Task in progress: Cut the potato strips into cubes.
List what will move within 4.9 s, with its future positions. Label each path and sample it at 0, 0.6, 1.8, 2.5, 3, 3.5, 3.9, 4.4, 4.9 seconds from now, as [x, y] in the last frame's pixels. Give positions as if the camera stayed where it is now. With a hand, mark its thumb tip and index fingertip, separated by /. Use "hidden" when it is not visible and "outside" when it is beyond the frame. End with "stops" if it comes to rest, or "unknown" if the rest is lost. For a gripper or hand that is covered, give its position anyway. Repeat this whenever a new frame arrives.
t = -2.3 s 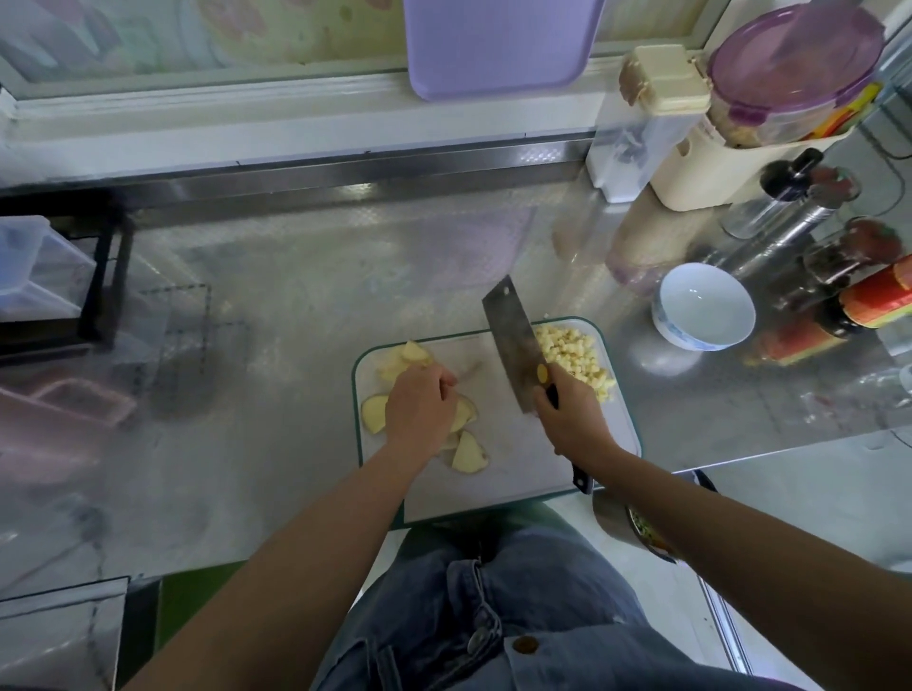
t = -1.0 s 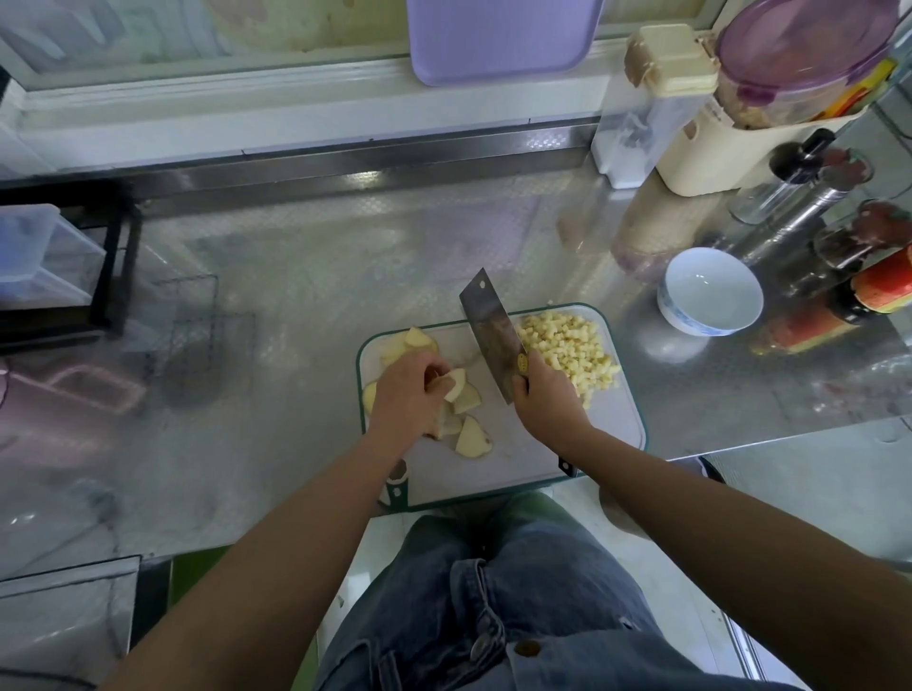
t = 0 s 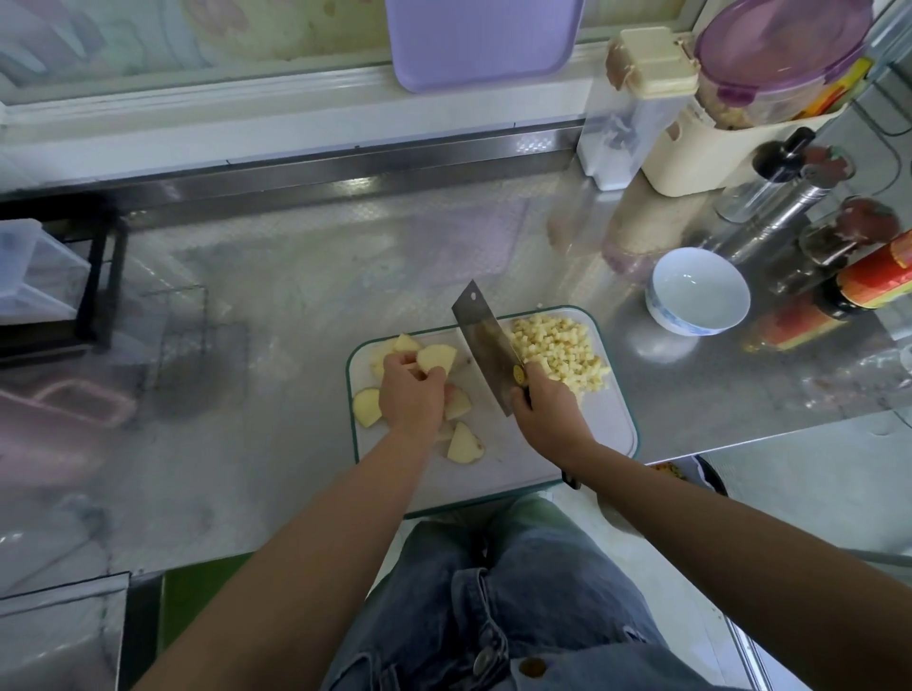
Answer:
cleaver with black handle: [497, 359] [483, 359] [491, 382] [457, 452] [463, 449] [464, 453] [511, 386] [506, 388] [500, 379]
small stack of potato slices: [435, 360] [368, 404] [365, 425] [366, 456] [367, 456] [389, 435] [468, 393] [482, 397] [461, 381]
pile of potato slices with skin: [455, 405] [455, 405] [455, 405] [421, 431] [405, 418] stops
triangular potato slice: [463, 445] [463, 445] [463, 445] [443, 466] [434, 478] [434, 478] hidden hidden hidden
left hand: [433, 368]/[416, 356] [353, 411]/[350, 414] [353, 418]/[346, 419] [347, 461]/[347, 456] [346, 461]/[350, 461] [372, 437]/[370, 437] [454, 390]/[450, 389] [486, 424]/[468, 384] [470, 395]/[440, 369]
right hand: [515, 386]/[519, 391] [496, 382]/[504, 362] [506, 410]/[514, 414] [467, 492]/[470, 476] [467, 488]/[469, 475] [484, 485]/[487, 474] [526, 414]/[530, 408] [524, 427]/[527, 406] [520, 410]/[529, 414]

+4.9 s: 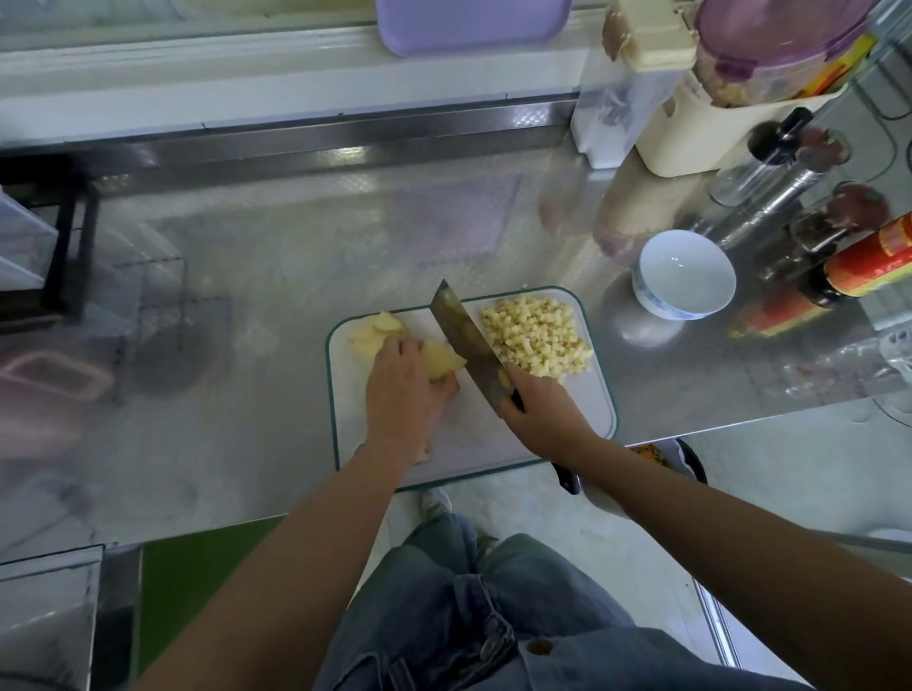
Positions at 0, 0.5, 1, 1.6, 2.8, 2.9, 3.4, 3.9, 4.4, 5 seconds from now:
cleaver with black handle: [480, 359] [498, 362] [493, 363] [490, 366] [479, 361] [478, 360] [481, 357] [475, 359] [477, 359] [471, 354]
small stack of potato slices: [442, 360] [474, 372] [470, 373] [473, 375] [468, 377] stops
left hand: [450, 375]/[420, 349] [476, 382]/[455, 356] [467, 385]/[456, 356] [453, 380]/[467, 346] [454, 370]/[450, 362] [455, 370]/[451, 362] [455, 372]/[451, 369] stops

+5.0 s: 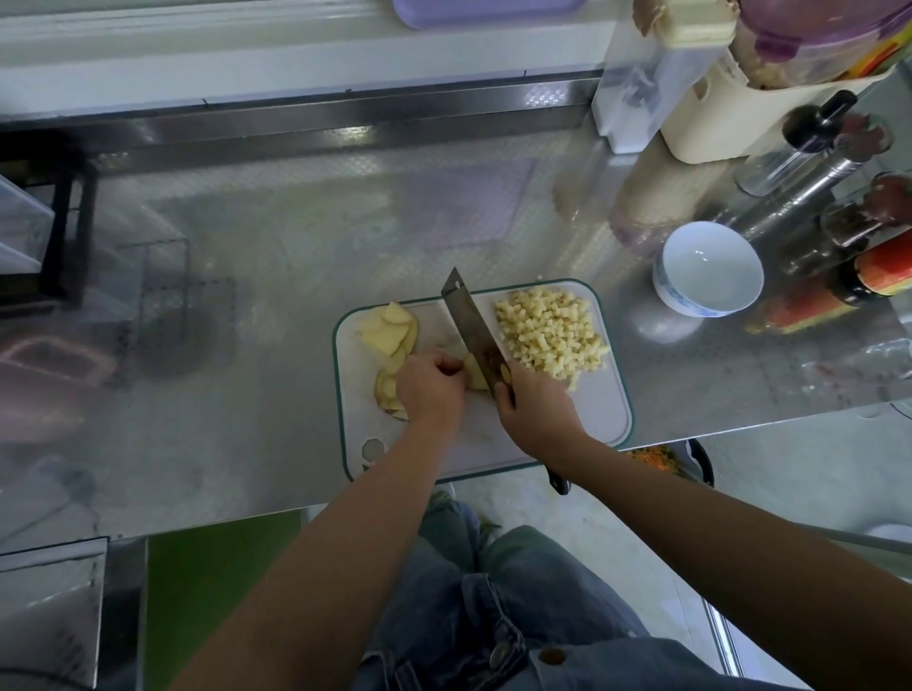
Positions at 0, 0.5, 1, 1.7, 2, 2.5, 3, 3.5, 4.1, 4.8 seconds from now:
cleaver with black handle: [483, 349] [482, 358] [477, 349] [471, 362] [479, 336] [536, 335] [515, 348] [523, 344] [507, 353] [497, 352]
left hand: [467, 370]/[463, 364] [462, 370]/[462, 364] [462, 370]/[459, 369] [459, 371]/[459, 372] [458, 369]/[458, 375] [467, 376]/[500, 340] [486, 378]/[467, 353] [472, 351]/[465, 346] [480, 388]/[473, 351] [474, 388]/[467, 356]
right hand: [501, 380]/[509, 388] [504, 388]/[513, 398] [494, 380]/[504, 389] [492, 393]/[500, 402] [493, 365]/[500, 378] [543, 361]/[554, 377] [529, 376]/[546, 394] [536, 370]/[554, 390] [526, 378]/[537, 392] [514, 377]/[528, 395]

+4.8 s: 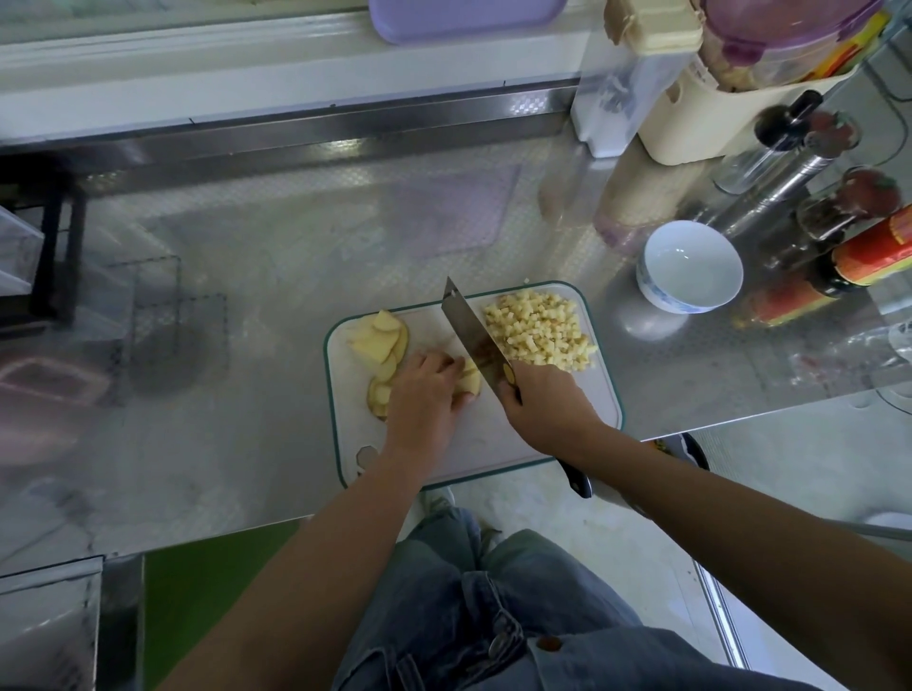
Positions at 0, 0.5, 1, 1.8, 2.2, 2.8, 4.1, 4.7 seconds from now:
cleaver with black handle: [486, 355] [477, 357] [477, 350] [479, 349] [470, 360] [470, 348] [464, 364] [457, 359]
small stack of potato slices: [469, 378] [468, 378] [465, 379] [463, 381] [461, 382] [458, 377] [454, 386] [450, 384]
left hand: [465, 392]/[457, 360] [466, 394]/[459, 363] [458, 394]/[449, 361] [456, 388]/[452, 362] [454, 386]/[450, 370] [455, 390]/[446, 361] [436, 379]/[438, 380] [440, 385]/[441, 389]
right hand: [504, 379]/[518, 396] [498, 390]/[507, 398] [497, 381]/[508, 394] [495, 381]/[506, 395] [488, 386]/[497, 398] [486, 377]/[495, 387] [479, 391]/[488, 401] [470, 389]/[478, 396]

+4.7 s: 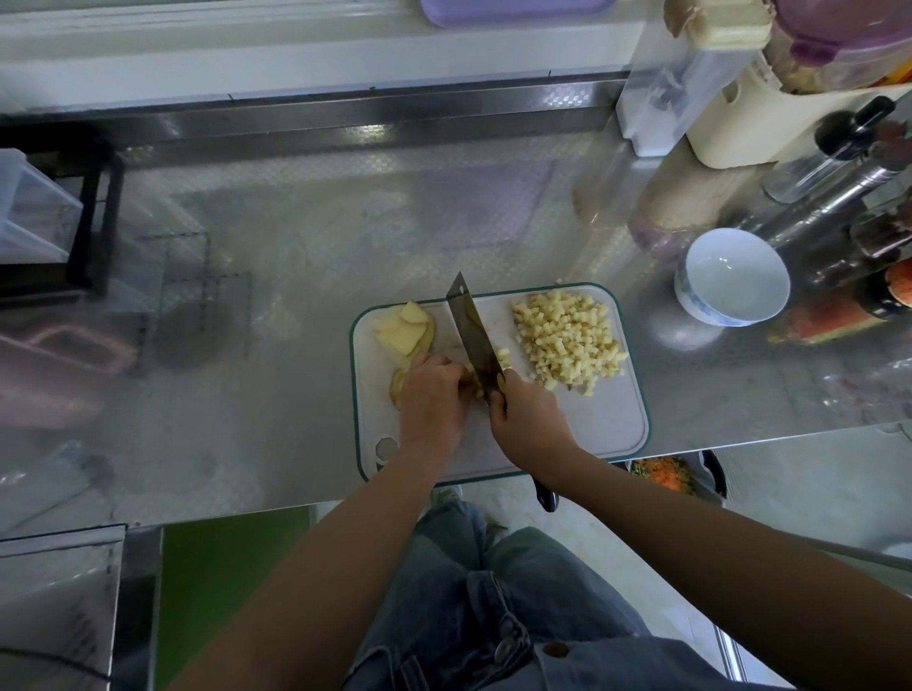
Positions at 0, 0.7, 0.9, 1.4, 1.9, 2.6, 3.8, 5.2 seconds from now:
cleaver with black handle: [483, 356] [483, 383] [530, 364] [541, 360] [574, 352] [504, 336] [482, 366] [480, 335]
left hand: [465, 382]/[465, 385] [447, 380]/[452, 368] [442, 386]/[451, 370] [447, 383]/[458, 375] [532, 375]/[534, 333] [501, 337]/[513, 342] [458, 349]/[470, 353] [445, 336]/[463, 339]
right hand: [495, 388]/[502, 395] [497, 409]/[505, 424] [543, 390]/[554, 408] [550, 386]/[562, 405] [574, 370]/[570, 381] [524, 388]/[534, 378] [515, 369]/[509, 331] [485, 364]/[486, 362]

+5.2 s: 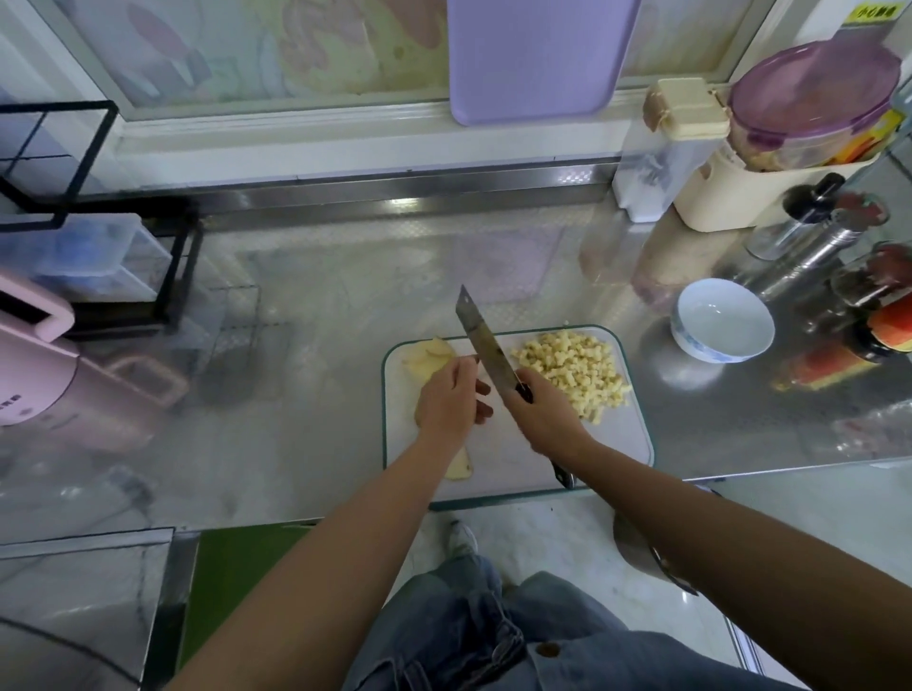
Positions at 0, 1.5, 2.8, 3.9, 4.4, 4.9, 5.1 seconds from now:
cleaver with black handle: [496, 362] [509, 362] [508, 354] [504, 351] [504, 338] [517, 317] [513, 317]
pile of broad potato slices: [428, 359] [442, 361] [430, 364] [437, 358] [442, 365] [433, 379] [446, 368]
left hand: [466, 361]/[481, 365] [434, 360]/[440, 327] [401, 356]/[404, 347] [435, 337]/[425, 337] [426, 366]/[432, 365] [418, 375]/[423, 376] [427, 366]/[432, 367]
right hand: [500, 386]/[501, 386] [525, 384]/[525, 391] [526, 378]/[529, 393] [519, 369]/[522, 385] [494, 360]/[502, 363] [494, 357]/[513, 348] [493, 360]/[515, 350]

